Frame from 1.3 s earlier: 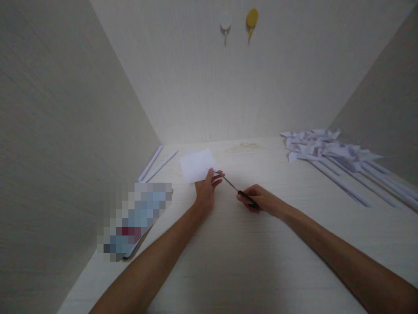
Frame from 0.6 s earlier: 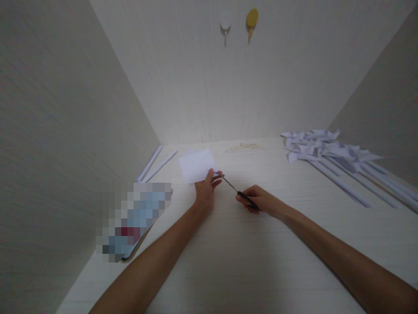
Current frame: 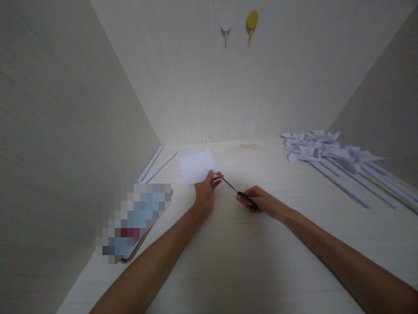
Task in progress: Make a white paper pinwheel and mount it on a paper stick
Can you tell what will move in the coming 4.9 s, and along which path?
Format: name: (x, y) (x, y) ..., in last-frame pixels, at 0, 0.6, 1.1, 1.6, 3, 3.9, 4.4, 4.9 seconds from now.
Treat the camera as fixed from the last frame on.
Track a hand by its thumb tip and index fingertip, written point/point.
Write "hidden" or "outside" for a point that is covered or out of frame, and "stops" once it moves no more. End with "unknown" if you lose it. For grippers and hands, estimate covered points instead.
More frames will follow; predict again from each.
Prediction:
white paper square with diagonal slits: (199, 167) (203, 167) (228, 171) (226, 169) (229, 173) (229, 170) (200, 167) (203, 167)
black-handled scissors: (239, 194) (242, 186) (254, 175) (253, 176) (271, 167) (264, 172) (238, 188) (246, 181)
left hand: (213, 171)/(213, 171) (217, 171)/(217, 172) (239, 186)/(239, 189) (237, 184)/(234, 185) (232, 181)/(229, 175) (238, 182)/(234, 178) (213, 169)/(208, 168) (217, 171)/(211, 166)
right hand: (234, 199)/(252, 208) (236, 194)/(247, 203) (241, 186)/(245, 187) (240, 193)/(244, 190) (252, 175)/(257, 175) (243, 182)/(249, 183) (235, 192)/(246, 206) (236, 196)/(243, 197)

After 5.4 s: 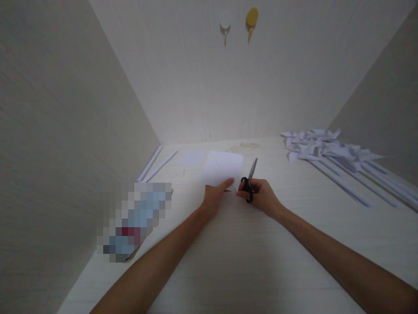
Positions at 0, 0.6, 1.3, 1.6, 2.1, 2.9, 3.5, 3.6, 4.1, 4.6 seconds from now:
white paper square with diagonal slits: (223, 169) (224, 170) (226, 170) (207, 167) (197, 169) (198, 169) (197, 169) (197, 169) (198, 168) (210, 167)
black-handled scissors: (249, 181) (249, 179) (250, 178) (246, 178) (239, 193) (239, 193) (240, 193) (240, 193) (240, 193) (247, 176)
left hand: (233, 178)/(228, 174) (234, 179)/(229, 173) (237, 181)/(236, 181) (223, 173)/(224, 174) (214, 170)/(216, 172) (214, 170)/(215, 172) (214, 170)/(215, 172) (213, 170)/(215, 172) (214, 170)/(215, 172) (223, 174)/(222, 175)
right hand: (236, 194)/(239, 193) (236, 192)/(240, 191) (237, 188)/(241, 192) (238, 184)/(244, 193) (234, 200)/(252, 209) (234, 200)/(252, 209) (234, 200)/(251, 208) (234, 200)/(251, 208) (235, 201)/(252, 207) (239, 185)/(245, 195)

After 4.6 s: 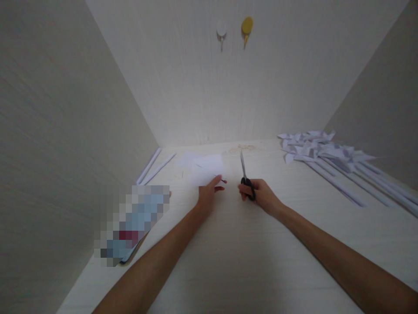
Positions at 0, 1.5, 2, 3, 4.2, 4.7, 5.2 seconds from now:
white paper square with diagonal slits: (208, 169) (225, 175) (223, 173) (231, 176) (221, 172) (224, 173) (225, 173)
black-handled scissors: (245, 178) (249, 178) (248, 177) (269, 167) (245, 181) stops
left hand: (221, 175)/(221, 177) (236, 186)/(234, 183) (234, 184)/(232, 185) (233, 186)/(231, 176) (228, 177)/(222, 171) (229, 178)/(223, 171) (232, 180)/(227, 173)
right hand: (237, 187)/(243, 197) (237, 195)/(240, 190) (237, 196)/(239, 189) (252, 176)/(253, 171) (232, 197)/(236, 192) (231, 195)/(236, 192) (232, 191)/(236, 195)

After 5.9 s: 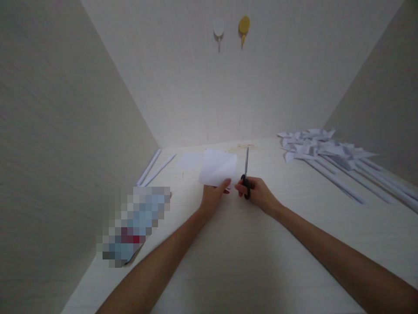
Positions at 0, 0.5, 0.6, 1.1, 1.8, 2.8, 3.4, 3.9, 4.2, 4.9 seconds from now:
white paper square with diagonal slits: (219, 168) (195, 170) (194, 170) (196, 169) (196, 169) (198, 169) (225, 173) stops
black-handled scissors: (246, 176) (237, 193) (237, 194) (237, 194) (237, 193) (237, 186) (251, 173) stops
left hand: (229, 179)/(227, 176) (209, 171)/(212, 172) (209, 171)/(212, 173) (211, 171)/(213, 173) (211, 171)/(213, 173) (215, 172)/(215, 173) (234, 185)/(233, 183) stops
right hand: (234, 188)/(238, 192) (232, 198)/(248, 207) (233, 200)/(250, 209) (232, 199)/(250, 208) (233, 200)/(250, 208) (233, 195)/(245, 202) (237, 188)/(243, 187) (236, 195)/(242, 189) stops

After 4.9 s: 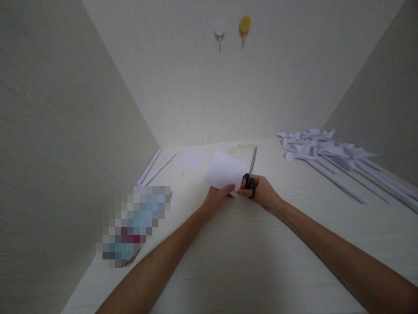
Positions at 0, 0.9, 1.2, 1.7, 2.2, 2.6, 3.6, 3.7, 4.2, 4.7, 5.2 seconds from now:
white paper square with diagonal slits: (225, 173) (218, 169) (215, 169) (215, 172) (216, 174) (216, 173) (218, 174) (222, 173) (229, 178) (230, 187) (233, 184)
black-handled scissors: (250, 175) (248, 174) (245, 172) (244, 169) (241, 165) stops
left hand: (235, 185)/(234, 182) (226, 176)/(224, 174) (223, 175)/(221, 175) (223, 176)/(220, 175) (224, 178)/(222, 178) (225, 178)/(222, 178) (227, 178)/(224, 176) (229, 180)/(228, 178) (220, 176)/(223, 176) (229, 184)/(229, 178) (233, 184)/(231, 182)
right hand: (237, 193)/(244, 189) (236, 188)/(240, 186) (239, 180)/(239, 185) (243, 178)/(245, 179) (246, 168)/(246, 165) (244, 168)/(242, 166) (238, 192)/(233, 179) (237, 195)/(231, 185) (240, 193)/(239, 192) (242, 189)/(241, 189) (240, 186)/(241, 188)

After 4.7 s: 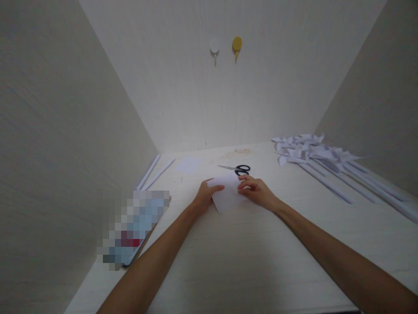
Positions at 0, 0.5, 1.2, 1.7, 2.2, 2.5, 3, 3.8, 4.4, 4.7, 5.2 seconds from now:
white paper square with diagonal slits: (227, 190) (230, 188) (231, 189) (231, 188) (231, 187) (234, 190) (234, 195) (225, 182) (230, 185) (230, 186) (233, 191)
left hand: (226, 187)/(226, 181) (230, 187)/(228, 186) (231, 189)/(230, 190) (230, 190)/(230, 191) (233, 188)/(230, 185) (228, 186)/(230, 183) (234, 196)/(232, 188) (225, 182)/(221, 179) (232, 187)/(227, 182) (233, 188)/(229, 183) (234, 190)/(230, 186)
right hand: (238, 192)/(238, 192) (237, 189)/(237, 191) (234, 189)/(234, 192) (234, 190)/(235, 189) (236, 186)/(245, 171) (237, 191)/(242, 172) (237, 194)/(239, 174) (235, 191)/(234, 190) (234, 186)/(235, 189) (234, 186)/(236, 189) (235, 188)/(245, 178)

